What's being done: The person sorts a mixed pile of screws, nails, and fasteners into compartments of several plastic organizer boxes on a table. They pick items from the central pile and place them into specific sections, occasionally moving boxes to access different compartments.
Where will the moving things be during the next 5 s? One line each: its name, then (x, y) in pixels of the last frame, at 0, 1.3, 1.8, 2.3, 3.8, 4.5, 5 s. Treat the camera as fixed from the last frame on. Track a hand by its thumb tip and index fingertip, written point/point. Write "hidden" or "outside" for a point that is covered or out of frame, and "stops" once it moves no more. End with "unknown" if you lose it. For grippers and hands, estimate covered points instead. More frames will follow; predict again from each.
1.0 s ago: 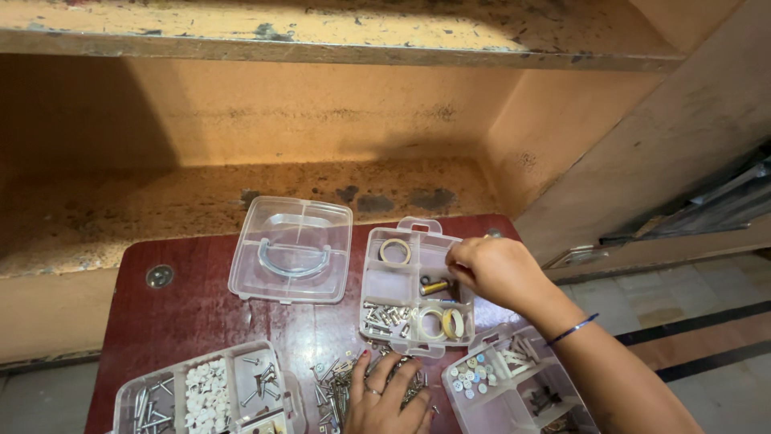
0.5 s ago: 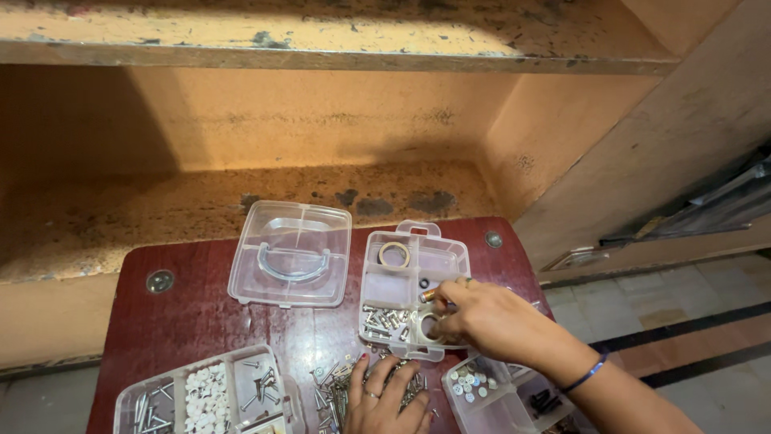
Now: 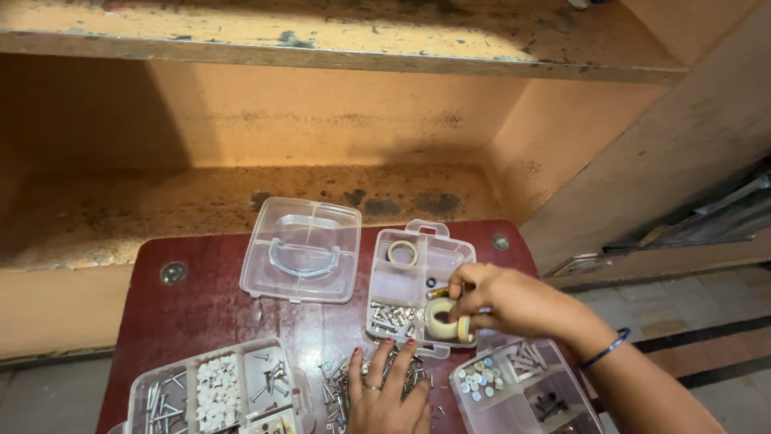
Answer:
cream tape roll: (441, 319) (392, 248) stops
yellowish narrow tape rolls: (464, 325) (409, 258) (416, 243) (418, 243) hidden (446, 284) (445, 284)
right hand: (472, 328)/(452, 318) (413, 258)/(401, 249) (421, 240)/(406, 218) (424, 238)/(423, 230) (406, 240)/(408, 236) (429, 264)/(422, 253) (430, 268)/(414, 258)

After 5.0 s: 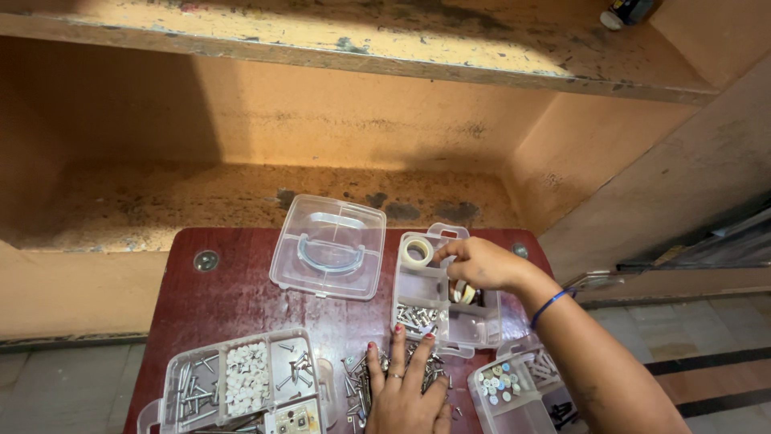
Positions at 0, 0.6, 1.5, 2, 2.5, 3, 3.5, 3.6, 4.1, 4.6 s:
yellowish narrow tape rolls: (463, 291) (440, 255) stops
clear organizer box with round caps and wall plugs: (536, 394) (536, 394) (536, 394) (536, 394) (536, 394) (545, 411) (545, 410) (544, 412) (546, 410) (534, 421)
left hand: (447, 410)/(442, 382) (446, 409)/(441, 382) (449, 411)/(445, 381) (461, 415)/(453, 399) (461, 412)/(447, 368) (467, 410)/(454, 362) (475, 412)/(458, 353) (477, 414)/(460, 353) (478, 345)/(430, 332) (423, 300)/(415, 300)
right hand: (451, 274)/(434, 264) (446, 234)/(447, 228) (474, 241)/(472, 219) (587, 344)/(595, 308) (596, 372)/(589, 358) (589, 380)/(592, 366) (585, 384)/(575, 370) (585, 383)/(576, 369) (587, 381)/(575, 371) (576, 388)/(570, 381)

